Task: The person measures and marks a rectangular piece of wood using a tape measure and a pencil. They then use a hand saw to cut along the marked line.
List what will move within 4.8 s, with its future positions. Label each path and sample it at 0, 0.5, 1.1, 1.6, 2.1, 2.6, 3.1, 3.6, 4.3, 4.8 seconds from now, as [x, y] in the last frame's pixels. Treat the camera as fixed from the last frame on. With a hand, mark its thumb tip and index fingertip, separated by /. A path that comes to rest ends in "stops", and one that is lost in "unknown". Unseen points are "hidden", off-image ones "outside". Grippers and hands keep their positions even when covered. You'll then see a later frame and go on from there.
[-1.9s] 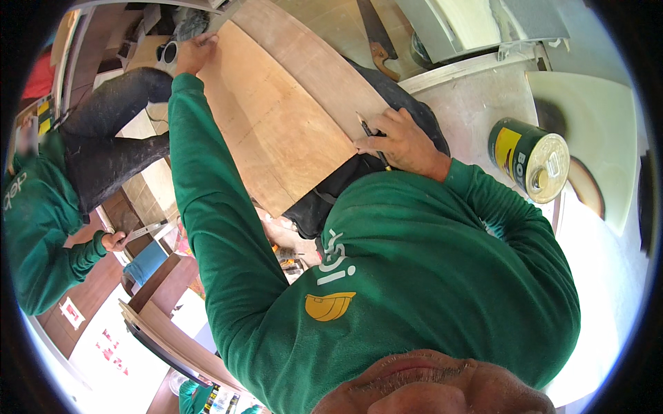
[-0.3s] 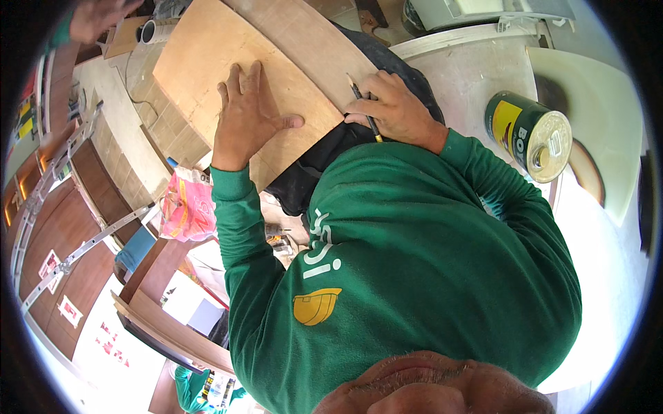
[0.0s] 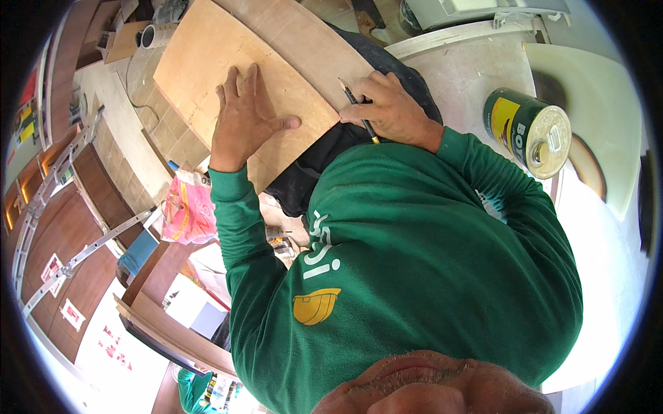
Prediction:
larger plywood sheet: [300, 43] [299, 45] [299, 43] [298, 44] [300, 48] [298, 47] [299, 44] [300, 43] [299, 36] [288, 29]
black pencil with yellow end: [358, 111] [359, 112] [359, 111] [358, 112] [357, 113] [363, 108] [360, 106] [360, 106] [345, 104] [350, 101]
left hand: [298, 124]/[251, 67] [296, 125]/[252, 66] [318, 142]/[312, 97] [315, 142]/[309, 97] [311, 144]/[307, 99] [309, 144]/[306, 99] [314, 137]/[310, 92] [313, 138]/[312, 92] [324, 143]/[314, 94] [201, 3]/outside
right hand: [352, 124]/[346, 119] [353, 127]/[349, 119] [349, 127]/[351, 115] [346, 129]/[349, 116] [348, 131]/[350, 116] [351, 122]/[348, 107] [351, 120]/[346, 103] [351, 118]/[346, 103] [331, 116]/[337, 97] [334, 112]/[339, 97]

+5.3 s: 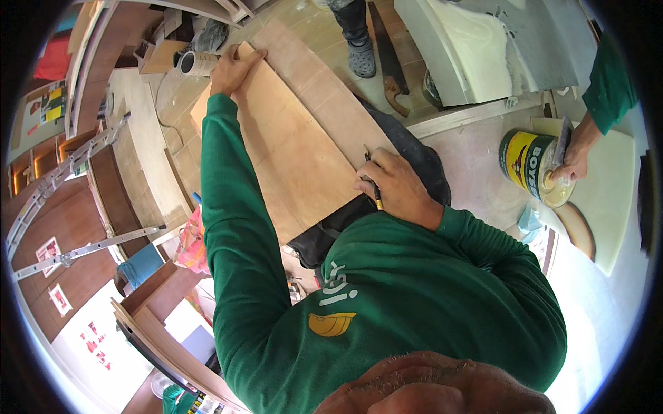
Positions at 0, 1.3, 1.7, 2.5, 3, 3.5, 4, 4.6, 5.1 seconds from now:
smaller light plywood board: [282, 145] [282, 147] [290, 146] [288, 136] [293, 133] [291, 134] [291, 137] [299, 142] [290, 136]
larger plywood sheet: [326, 98] [325, 95] [324, 91] [311, 98] [306, 118] stops
black pencil with yellow end: [373, 180] [373, 181] [375, 180] [383, 180] [342, 92] [258, 42] [307, 93] [383, 187] [302, 64]
left hand: [264, 53]/[243, 50] [261, 55]/[241, 53] [268, 53]/[244, 46] [253, 45]/[250, 43] [252, 45]/[251, 42] [255, 43]/[249, 42] [244, 44]/[245, 44] stops
right hand: [361, 187]/[368, 177] [358, 187]/[366, 177] [362, 187]/[369, 176] [365, 186]/[371, 175] [329, 96]/[332, 79] [252, 45]/[252, 40] [249, 46]/[258, 42] [371, 192]/[378, 187] [290, 72]/[295, 63]

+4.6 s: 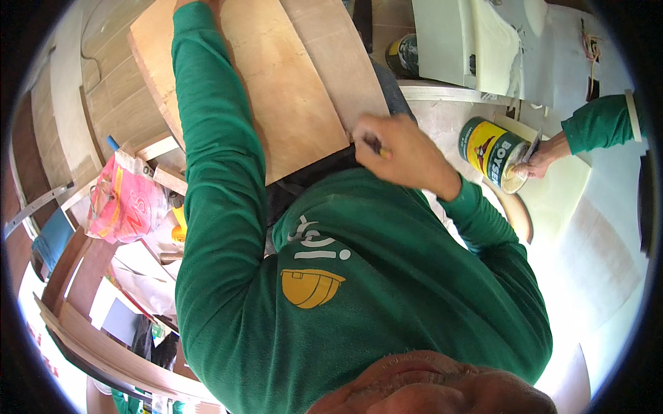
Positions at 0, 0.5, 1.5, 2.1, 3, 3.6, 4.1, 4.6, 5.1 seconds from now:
smaller light plywood board: [261, 75] [255, 65] [258, 67] [236, 93] [228, 84] [236, 88] [232, 96] [166, 259] [190, 260]
larger plywood sheet: [337, 57] [337, 57] [337, 57] [334, 52] [322, 42] [306, 21] [262, 2] [244, 92] [255, 83]
black pencil with yellow end: [375, 145] outside [378, 142] [376, 33] [379, 59] [367, 42] [354, 44] [347, 35] [370, 31]
left hand: outside outside outside [151, 26]/[117, 39] [211, 95]/[148, 111] [200, 107]/[183, 122] [209, 112]/[174, 121] [191, 300]/[185, 295] [215, 276]/[208, 280]
right hand: [361, 148]/[367, 144] outside [368, 148]/[374, 146] [361, 37]/[361, 24] [366, 56]/[375, 30] [349, 43]/[357, 17] [322, 42]/[316, 27] [326, 33]/[324, 15] [352, 27]/[359, 7]

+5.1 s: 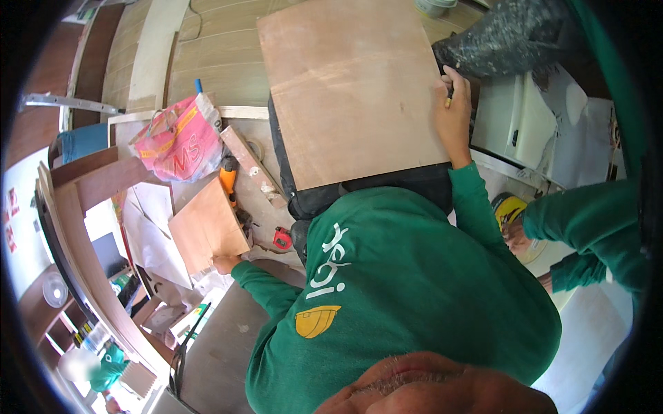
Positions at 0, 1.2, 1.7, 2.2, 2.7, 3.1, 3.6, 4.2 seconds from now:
larger plywood sheet: [357, 93] [361, 102] [361, 95] [374, 98] [359, 95] [345, 69] [338, 76] [355, 92]
black pencil with yellow end: [449, 90] [432, 79] [449, 85] [459, 91] hidden hidden hidden hidden
left hand: [221, 255]/[213, 256] [324, 78]/[309, 61] [308, 139]/[297, 119] [223, 203]/[215, 199] [260, 136]/[265, 120] [239, 108]/[253, 98] [238, 110]/[254, 98] [261, 135]/[264, 115]
right hand: [437, 82]/[446, 69] [426, 78]/[436, 62] [438, 78]/[443, 69] [449, 88]/[452, 78] [430, 45]/[427, 37] [430, 41]/[422, 40] [420, 40]/[416, 43] [425, 58]/[421, 51]

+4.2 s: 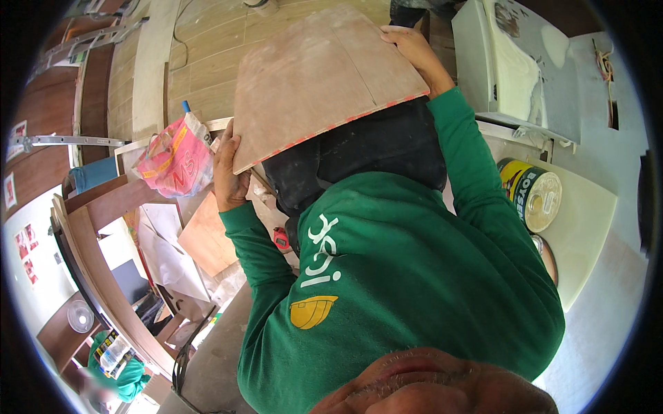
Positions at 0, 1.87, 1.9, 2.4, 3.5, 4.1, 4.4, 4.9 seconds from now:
smaller light plywood board: [207, 238] [207, 238] [207, 238] [207, 238] [202, 236] [197, 248] stops
larger plywood sheet: [321, 83] [302, 104] [297, 101] [281, 90] [283, 93] [286, 95] [281, 95] [322, 70]
black pencil with yellow end: hidden [355, 53] [344, 57] [304, 88] [310, 87] [311, 87] [312, 88] [389, 102]
left hand: [235, 138]/[239, 120] [334, 263]/[329, 240] [327, 258]/[309, 232] [317, 160]/[315, 151] [251, 226]/[219, 221] [233, 246]/[232, 249] [249, 239]/[242, 245] [206, 130]/[191, 125]
right hand: [382, 35]/[378, 30] [339, 56]/[332, 42] [327, 59]/[320, 46] [292, 98]/[288, 84] [299, 94]/[292, 83] [299, 95]/[293, 83] [301, 94]/[292, 84] [368, 108]/[367, 87]

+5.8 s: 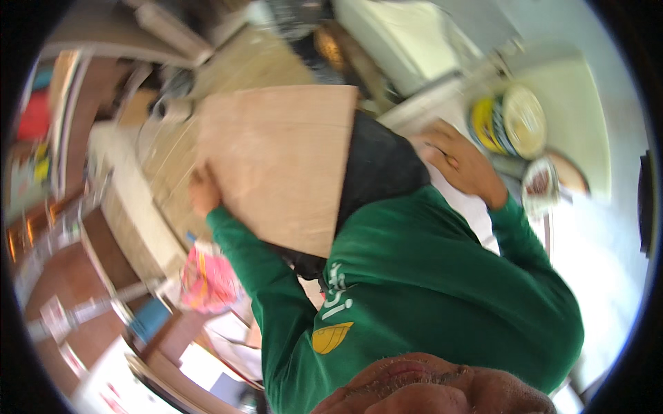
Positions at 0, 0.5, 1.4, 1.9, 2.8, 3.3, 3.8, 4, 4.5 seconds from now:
smaller light plywood board: [254, 335] [254, 335] [254, 335] [254, 335] [275, 334] [247, 346] [239, 342] [245, 338] [254, 324]
larger plywood sheet: [278, 166] [260, 170] [298, 156] [318, 119] [315, 126] [313, 134] [307, 145] [303, 154] [288, 177]
left hand: [206, 164]/[194, 170] [199, 182]/[197, 191] [273, 252]/[268, 248] [310, 317]/[307, 322] [306, 309]/[316, 328] [261, 349]/[262, 348] [257, 336]/[256, 330] [258, 331]/[255, 323] [256, 308]/[259, 299]
right hand: [424, 153]/[418, 142] [346, 91]/[343, 91] [305, 54]/[307, 53] [307, 38]/[314, 37] [310, 58]/[311, 52] [311, 62]/[313, 56] [305, 62]/[304, 54] [314, 71]/[313, 62] [340, 95]/[339, 81]

